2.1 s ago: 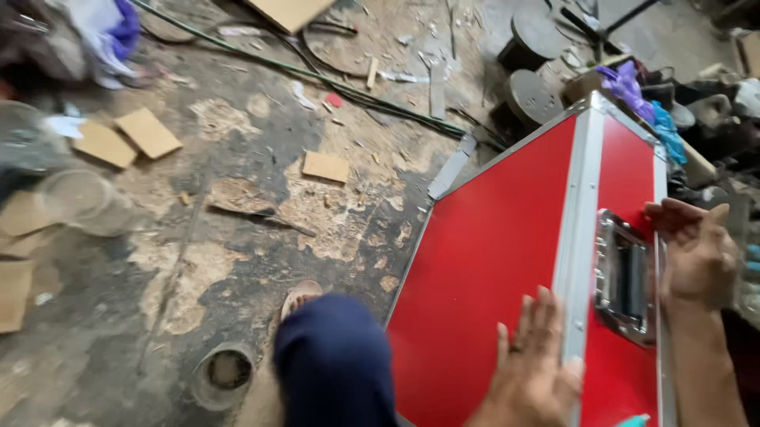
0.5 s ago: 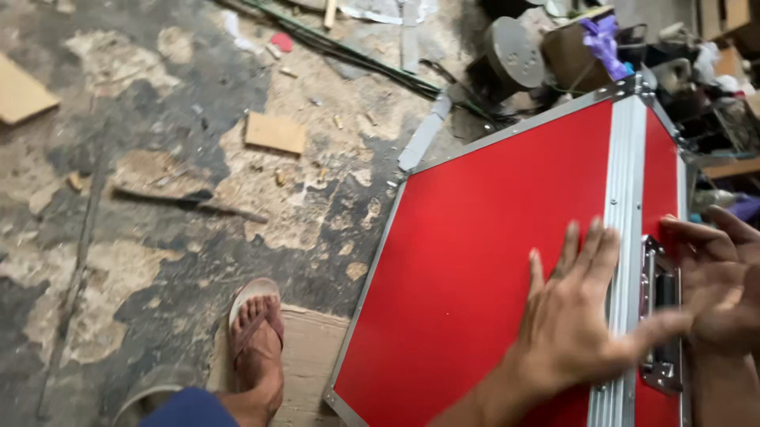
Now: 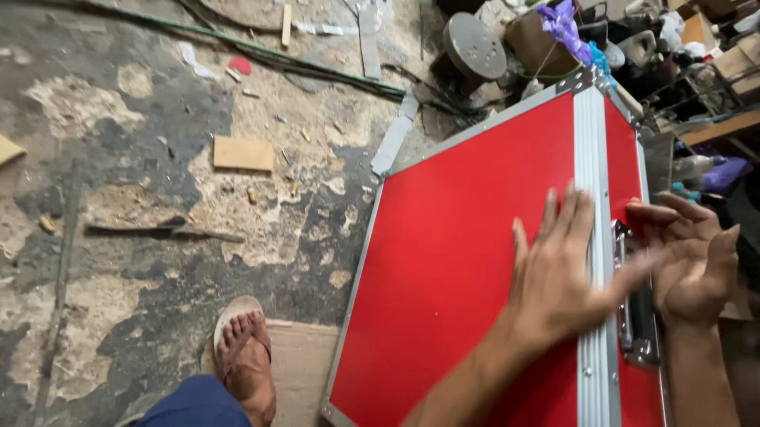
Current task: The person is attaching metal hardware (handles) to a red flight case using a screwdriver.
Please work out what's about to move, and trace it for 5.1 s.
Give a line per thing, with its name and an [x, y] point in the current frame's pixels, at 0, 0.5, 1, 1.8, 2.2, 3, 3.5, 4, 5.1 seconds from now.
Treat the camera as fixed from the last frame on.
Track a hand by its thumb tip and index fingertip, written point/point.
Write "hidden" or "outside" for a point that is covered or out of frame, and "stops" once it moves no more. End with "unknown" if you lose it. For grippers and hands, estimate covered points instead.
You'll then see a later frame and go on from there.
red flight case: [505, 273] [523, 267] [512, 276] [565, 317] [566, 308] [539, 295] [526, 276] [515, 280] [546, 273]
left hand: [650, 266]/[587, 198] [634, 258]/[573, 196] [640, 219]/[570, 166] outside/[550, 361] outside/[567, 370] outside/[567, 366] outside/[526, 351] outside/[532, 348] [464, 425]/[492, 364]
right hand: [735, 237]/[666, 209] [717, 242]/[669, 200] [710, 232]/[687, 189] [728, 210]/[680, 171] [706, 207]/[681, 173] [719, 208]/[681, 173] [712, 197]/[685, 164] [712, 197]/[683, 167] [709, 194]/[679, 169]

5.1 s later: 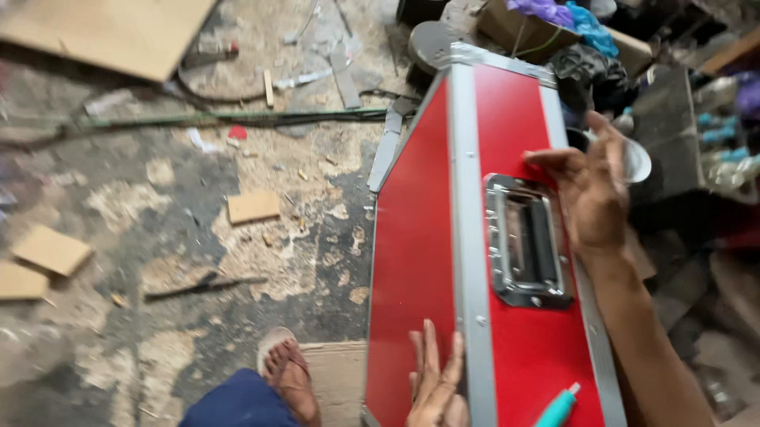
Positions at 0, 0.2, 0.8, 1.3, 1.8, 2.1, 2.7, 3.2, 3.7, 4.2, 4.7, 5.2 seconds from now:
red flight case: [487, 255] [486, 265] [448, 260] [459, 253] [439, 251] [462, 265] [397, 249] [391, 279] [382, 279] [433, 261] [472, 258] [481, 269]
teal T-handle hex screwdriver: [556, 410] [556, 410] [556, 410] [556, 410] [556, 410] [556, 410] [422, 396] [398, 397] [372, 395] [487, 417] outside outside
left hand: [452, 407]/[461, 347] [458, 331]/[426, 278] [479, 162]/[458, 179] [459, 338]/[429, 286] [402, 344]/[377, 301] [496, 400]/[436, 324] [355, 398]/[356, 345] [342, 402]/[330, 344] [335, 399]/[311, 346] [452, 423]/[448, 367] [479, 418]/[490, 388] outside
right hand: [600, 149]/[587, 129] [624, 146]/[585, 131] [699, 193]/[646, 175] [607, 346]/[582, 294] [601, 322]/[570, 276] [617, 419]/[599, 321] outside/[461, 382] outside/[493, 374] outside/[498, 362] [552, 358]/[546, 305] [555, 187]/[529, 193] [553, 162]/[554, 147]

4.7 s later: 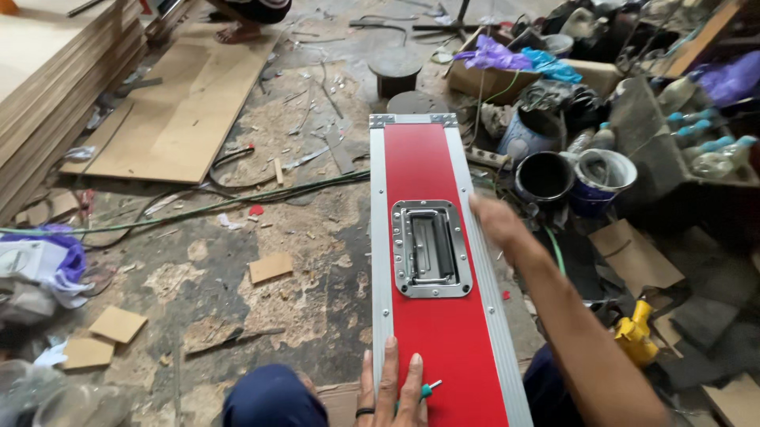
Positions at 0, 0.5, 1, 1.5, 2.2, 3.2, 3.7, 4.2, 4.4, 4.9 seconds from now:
teal T-handle hex screwdriver: [423, 393] [422, 398] [445, 321] [473, 358] [481, 314] [426, 359] [436, 356] [445, 343] [436, 350] [439, 353]
left hand: [418, 394]/[420, 364] [434, 404]/[429, 394] [466, 320]/[444, 248] outside/[209, 425] outside unknown
right hand: [470, 201]/[460, 209] [469, 182]/[477, 171] [452, 317]/[445, 296] [498, 356]/[479, 327] [491, 312]/[485, 313] [447, 345]/[445, 340] [435, 372]/[445, 347] [448, 358]/[454, 342] [466, 354]/[464, 330] [422, 335]/[418, 315]

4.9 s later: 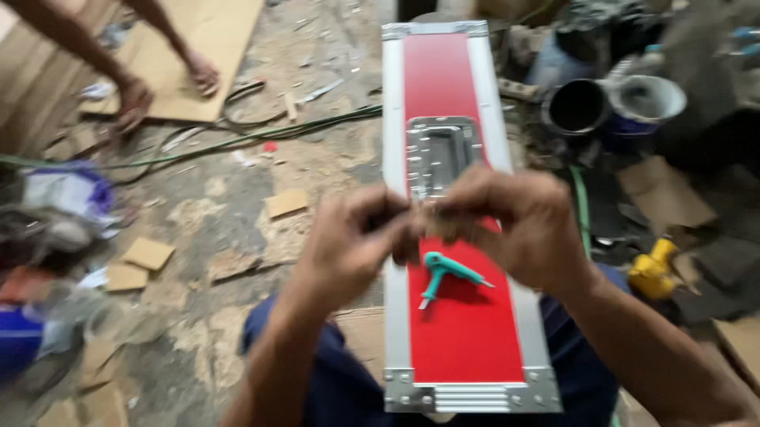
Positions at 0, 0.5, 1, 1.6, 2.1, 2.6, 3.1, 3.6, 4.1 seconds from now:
small metal screw: [426, 215] [488, 102] [478, 106] [474, 105] [472, 106] [474, 109] [472, 111] stops
small metal screw: hidden hidden hidden hidden hidden [425, 97] [429, 112] stops
left hand: [429, 222]/[419, 241] [441, 86]/[427, 103] [416, 75]/[403, 81] [419, 101]/[420, 98] [411, 93]/[419, 90] [425, 102]/[423, 97] [429, 118]/[423, 114] stops
right hand: [437, 229]/[434, 209] [484, 111]/[487, 102] [482, 114]/[484, 112] [478, 110]/[482, 109] [473, 111]/[480, 112] [474, 116]/[486, 113] [476, 112]/[485, 110] [471, 116]/[488, 115] [472, 117]/[485, 115]

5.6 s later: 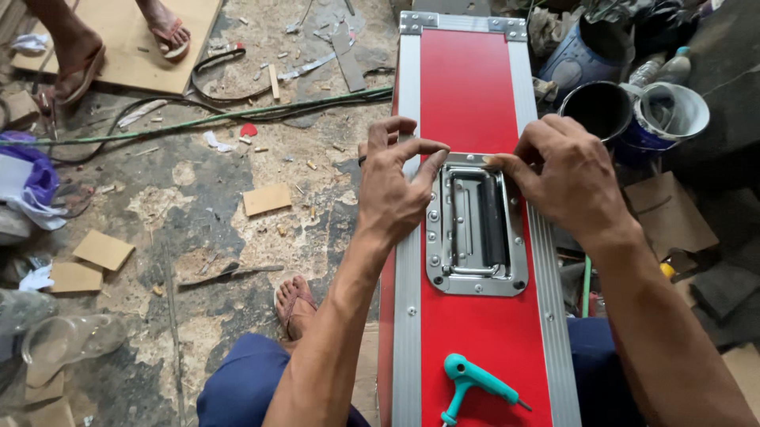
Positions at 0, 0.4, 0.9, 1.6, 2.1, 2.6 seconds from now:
small metal screw: [446, 153] [447, 155] [435, 146] [429, 159] [435, 153] hidden
left hand: [447, 163]/[444, 157] [450, 164]/[447, 159] [432, 147]/[440, 147] [404, 153]/[424, 134] [408, 157]/[426, 138] [413, 155]/[432, 133]
right hand: [492, 166]/[525, 168] [490, 169]/[524, 169] [494, 168]/[517, 159] [438, 166]/[436, 161] [448, 164]/[448, 158] [445, 164]/[450, 161]

